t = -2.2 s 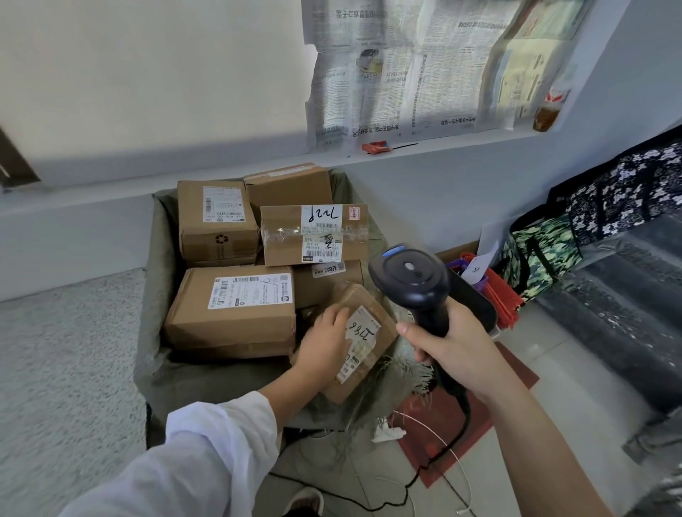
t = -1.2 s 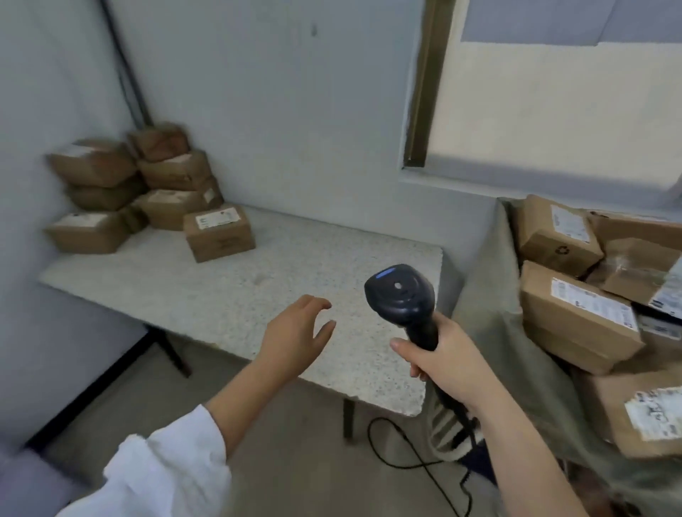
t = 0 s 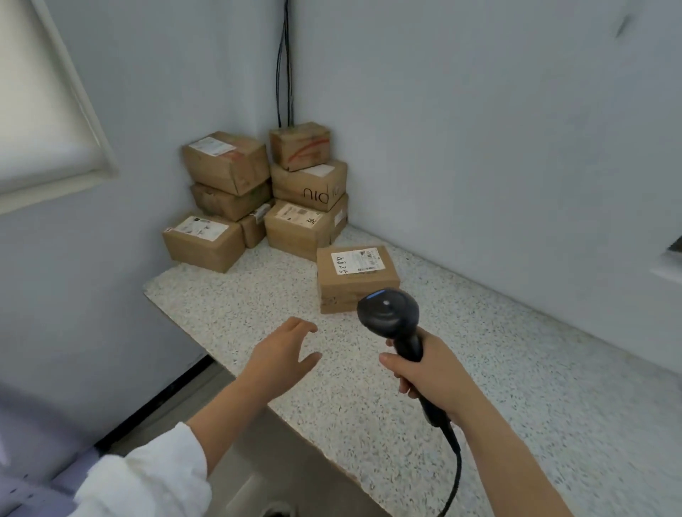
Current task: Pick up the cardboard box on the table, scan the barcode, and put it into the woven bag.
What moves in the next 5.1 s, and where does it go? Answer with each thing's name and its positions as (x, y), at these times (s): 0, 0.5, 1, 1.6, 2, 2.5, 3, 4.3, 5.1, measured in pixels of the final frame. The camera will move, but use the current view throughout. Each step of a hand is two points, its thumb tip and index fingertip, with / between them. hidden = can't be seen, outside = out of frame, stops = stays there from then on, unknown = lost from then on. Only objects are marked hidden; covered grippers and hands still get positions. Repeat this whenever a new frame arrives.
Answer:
black handheld barcode scanner: (397, 327) (369, 273) (370, 266) (374, 278) (387, 287) (372, 292) (363, 293) (359, 297) (362, 292)
cardboard box with white label marked 8825: (357, 276) (353, 272) (358, 281) (354, 298) (353, 302) (334, 293) (332, 290) (337, 294) (337, 296)
left hand: (323, 347)/(318, 320) (334, 277)/(330, 243) (336, 284)/(340, 249) (319, 301)/(341, 276) (329, 322)/(347, 278) (297, 273)/(325, 281) (315, 290)/(318, 285) (295, 289)/(343, 252) (299, 287)/(346, 255)
right hand: (377, 354)/(383, 343) (349, 283)/(358, 282) (349, 274)/(358, 274) (350, 286)/(360, 287) (363, 297)/(373, 296) (351, 307)/(360, 306) (347, 311)/(353, 301) (341, 314)/(350, 309) (346, 309)/(356, 302)

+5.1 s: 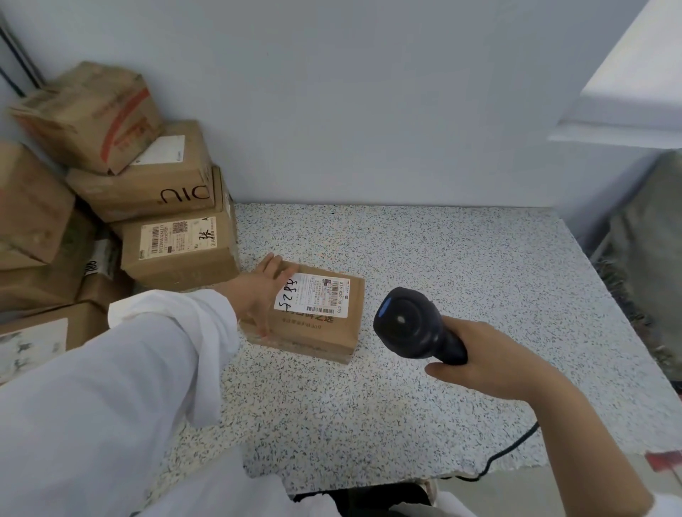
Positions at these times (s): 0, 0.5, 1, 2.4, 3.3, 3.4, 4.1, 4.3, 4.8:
black handheld barcode scanner: (418, 329) (419, 326) (424, 330) outside outside outside outside outside outside
cardboard box with white label marked 8825: (306, 308) (311, 312) (308, 312) (591, 261) outside outside outside outside outside
left hand: (265, 335)/(293, 258) (264, 338)/(296, 260) (265, 338)/(297, 261) (572, 356)/(569, 268) outside outside outside outside outside
right hand: (418, 365)/(419, 347) (426, 361)/(429, 346) (434, 363)/(436, 350) outside outside outside outside outside outside

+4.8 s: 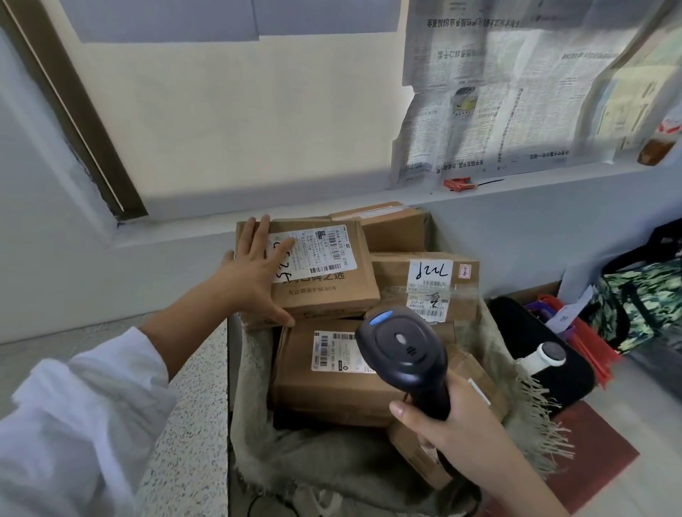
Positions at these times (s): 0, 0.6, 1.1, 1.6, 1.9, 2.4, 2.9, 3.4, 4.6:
black handheld barcode scanner: (411, 362) (390, 396) outside outside outside outside outside outside outside
left hand: (297, 323)/(292, 231) (214, 369)/(191, 329) outside unknown
right hand: (386, 398)/(405, 392) (367, 442)/(396, 444) outside outside unknown

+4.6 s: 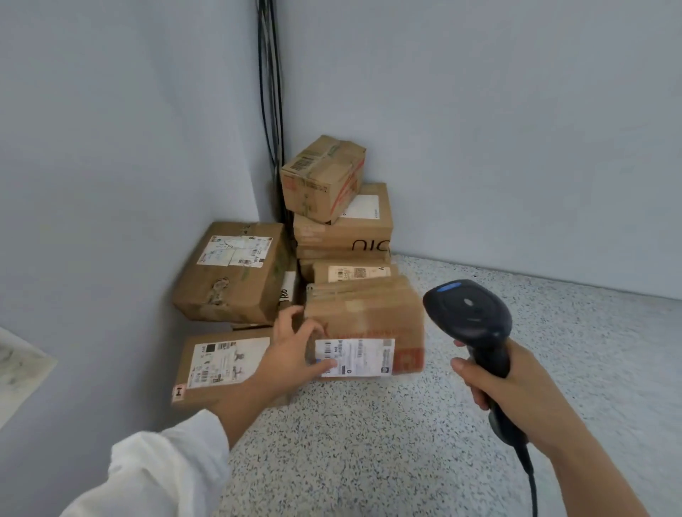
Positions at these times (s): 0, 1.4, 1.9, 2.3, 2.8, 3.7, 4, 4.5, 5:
black handheld barcode scanner: (477, 330) outside outside outside outside outside outside outside hidden
cardboard box with red logo and white label: (362, 329) (450, 384) (466, 415) (478, 397) (476, 394) (482, 408) (488, 414) (533, 404) outside
left hand: (335, 361)/(325, 337) (448, 439)/(416, 350) (426, 447)/(444, 364) (449, 395)/(437, 358) (450, 401)/(436, 366) (471, 439)/(482, 352) (453, 442)/(498, 366) (520, 463)/(542, 369) outside
right hand: (447, 360)/(458, 359) (647, 505)/outside outside outside outside outside outside outside unknown

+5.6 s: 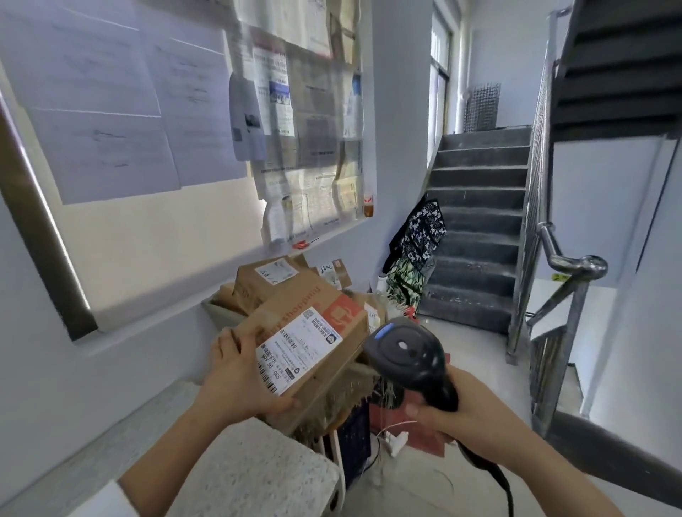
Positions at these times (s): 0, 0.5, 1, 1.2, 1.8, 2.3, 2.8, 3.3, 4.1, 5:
black handheld barcode scanner: (416, 365) (404, 272) (401, 257) (398, 258) (396, 264) (376, 291) (292, 393) outside outside hidden
cardboard box with red logo and white label: (300, 343) (321, 309) (304, 321) (300, 319) (299, 314) (299, 307) (299, 307) hidden hidden hidden
left hand: (300, 405)/(260, 327) (337, 316)/(309, 278) (334, 300)/(296, 283) (328, 299)/(306, 287) (322, 294)/(300, 283) (312, 336)/(284, 330) outside outside unknown
right hand: (400, 408)/(408, 395) (396, 292)/(400, 285) (397, 274)/(401, 269) (396, 274)/(399, 271) (396, 279)/(392, 273) (378, 310)/(379, 300) (306, 429)/(299, 415) outside outside unknown

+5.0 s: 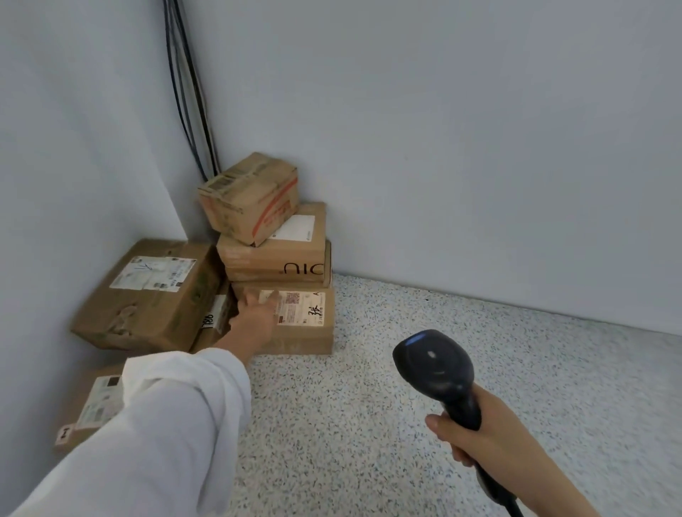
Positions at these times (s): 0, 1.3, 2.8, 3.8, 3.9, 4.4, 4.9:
black handheld barcode scanner: (443, 379) (450, 402) outside outside outside outside hidden
narrow cardboard box with cream label marked 张: (290, 319) (313, 356) (334, 433) (353, 426) (369, 408) (656, 500) outside
left hand: (274, 314)/(275, 288) (285, 382)/(290, 315) (291, 463)/(298, 376) (314, 454)/(329, 366) (333, 442)/(340, 358) outside/(595, 430) outside
right hand: (420, 417)/(438, 410) (432, 445)/(453, 446) outside outside outside outside unknown

